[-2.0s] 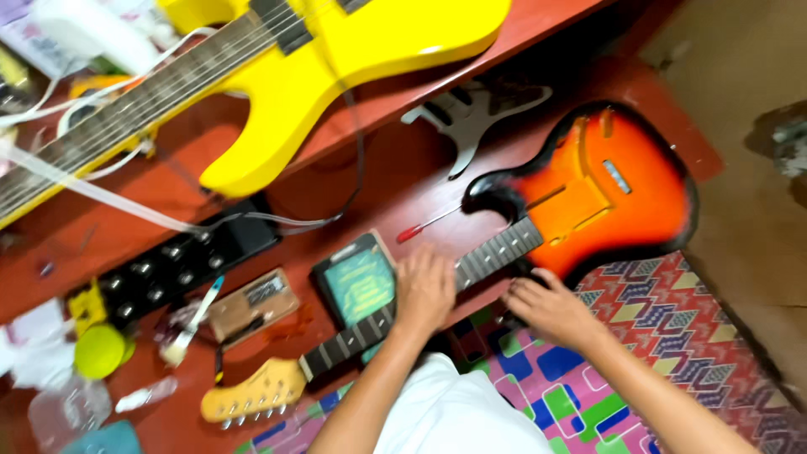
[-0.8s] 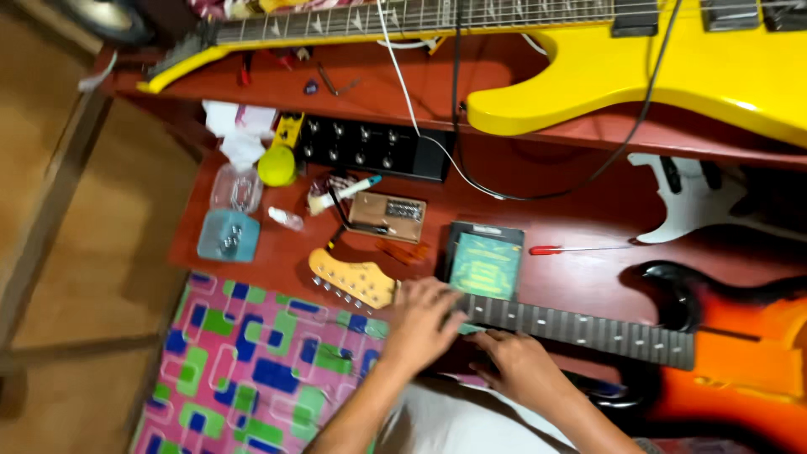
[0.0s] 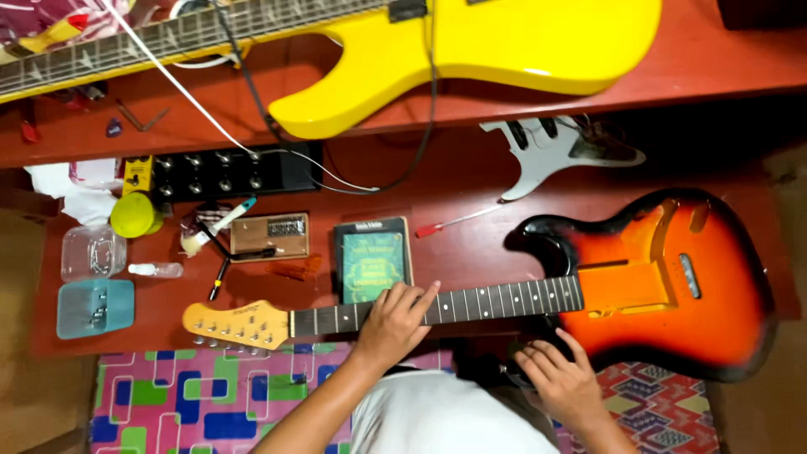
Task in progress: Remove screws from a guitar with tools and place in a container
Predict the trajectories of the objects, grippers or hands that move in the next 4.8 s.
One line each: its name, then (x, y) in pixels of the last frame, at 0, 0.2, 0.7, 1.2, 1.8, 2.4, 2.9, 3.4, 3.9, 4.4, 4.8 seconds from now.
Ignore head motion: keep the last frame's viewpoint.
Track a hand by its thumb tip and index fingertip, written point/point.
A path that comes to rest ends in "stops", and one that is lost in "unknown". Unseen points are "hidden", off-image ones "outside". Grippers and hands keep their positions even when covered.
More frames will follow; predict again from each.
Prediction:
sunburst electric guitar with black back: (561, 295) (592, 286) (532, 291) (513, 280) (502, 270) (500, 276) (504, 279) (506, 280) (444, 287) (388, 283) (415, 282)
red-handled screwdriver: (451, 222) (451, 222) (451, 222) (451, 222) (451, 222) (451, 222) (451, 222) (451, 222) (451, 222) (446, 227) (461, 242)
chrome tuning peg: (266, 352) (261, 375) (263, 385) (232, 339) (242, 306) (247, 311) (247, 307) (252, 297) (229, 302) (215, 300) (244, 299)
left hand: (427, 327)/(436, 284) (442, 329)/(450, 284) (466, 330)/(441, 317) (441, 315)/(413, 298) (433, 303)/(404, 285) (433, 309)/(403, 287) (433, 310)/(406, 284) (433, 307)/(409, 279) (244, 330)/(241, 318) (195, 303)/(201, 299) (235, 292)/(244, 287)
right hand: (521, 370)/(517, 355) (578, 390)/(565, 360) (570, 278)/(570, 258) (498, 234)/(499, 220) (473, 225)/(473, 217) (480, 232)/(461, 214) (476, 234)/(468, 214) (483, 234)/(480, 209) (310, 273)/(295, 261) (431, 236)/(447, 226) (438, 250)/(453, 248)

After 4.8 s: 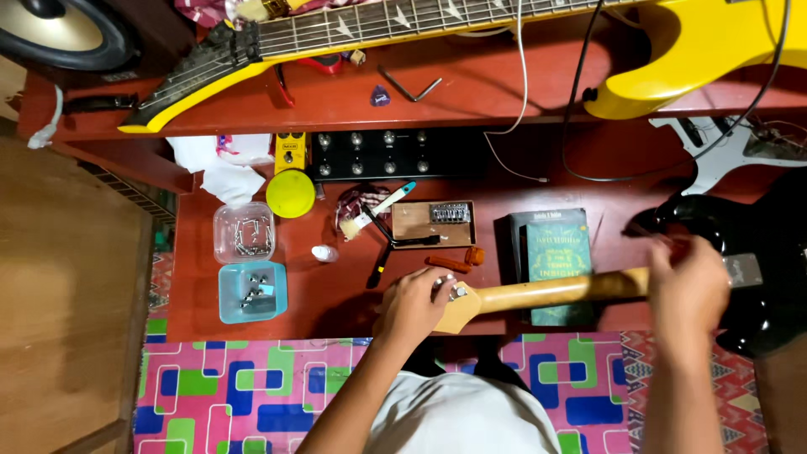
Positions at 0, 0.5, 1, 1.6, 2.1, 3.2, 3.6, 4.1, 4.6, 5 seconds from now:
red-handled screwdriver: (662, 240) (523, 301) (515, 298) (520, 302) (514, 303) (513, 302) (506, 294) (500, 285) (489, 290) (507, 284)
left hand: (451, 282)/(450, 277) (459, 286)/(457, 281) (456, 288)/(453, 280) (458, 288)/(456, 281) (457, 289)/(456, 279) (502, 288)/(520, 266) (522, 302)/(522, 292) (507, 296)/(505, 281) (510, 297)/(492, 288) (531, 291)/(523, 271)
right hand: (660, 246)/(671, 245) (535, 304)/(533, 300) (531, 302)/(529, 295) (529, 308)/(529, 298) (524, 313)/(527, 302) (513, 302)/(515, 295) (496, 303)/(498, 284) (489, 294)/(499, 269) (481, 300)/(478, 285) (500, 296)/(493, 284)

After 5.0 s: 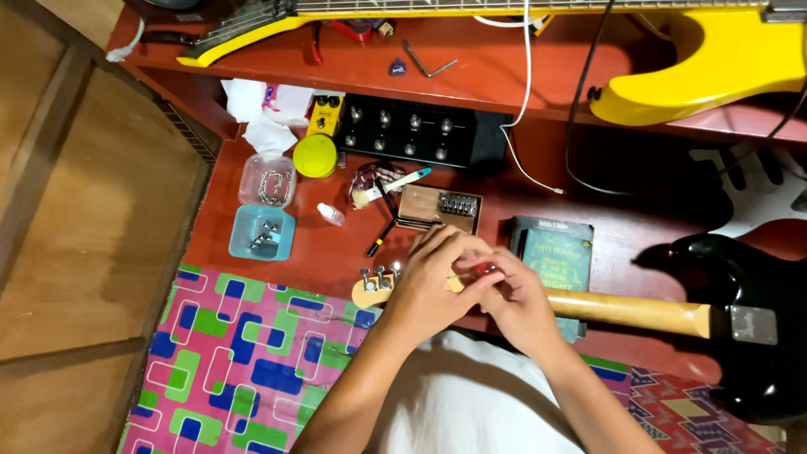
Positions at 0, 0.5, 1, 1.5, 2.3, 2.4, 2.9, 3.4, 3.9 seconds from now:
sunburst electric guitar with black back: (694, 319) (697, 319) (693, 322) (694, 318) (676, 313) stops
red-handled screwdriver: (480, 270) (489, 253) (480, 254) (482, 252) (537, 259) (525, 270) (482, 307) (480, 272) (297, 257)
chrome tuning peg: hidden hidden hidden hidden (430, 261) (430, 261) (434, 267) (453, 245) (285, 235)
left hand: (494, 275)/(488, 253) (447, 282)/(449, 278) (450, 282)/(447, 279) (451, 278)/(448, 275) (410, 261)/(407, 257) (374, 248)/(372, 243) (421, 262)/(419, 255) (445, 244)/(442, 243) (254, 222)/(259, 225)
right hand: (471, 280)/(465, 266) (493, 260)/(492, 244) (488, 250)/(486, 234) (489, 248)/(485, 237) (552, 243)/(552, 231) (509, 247)/(505, 240) (442, 288)/(446, 267) (457, 269)/(462, 249) (271, 251)/(290, 242)

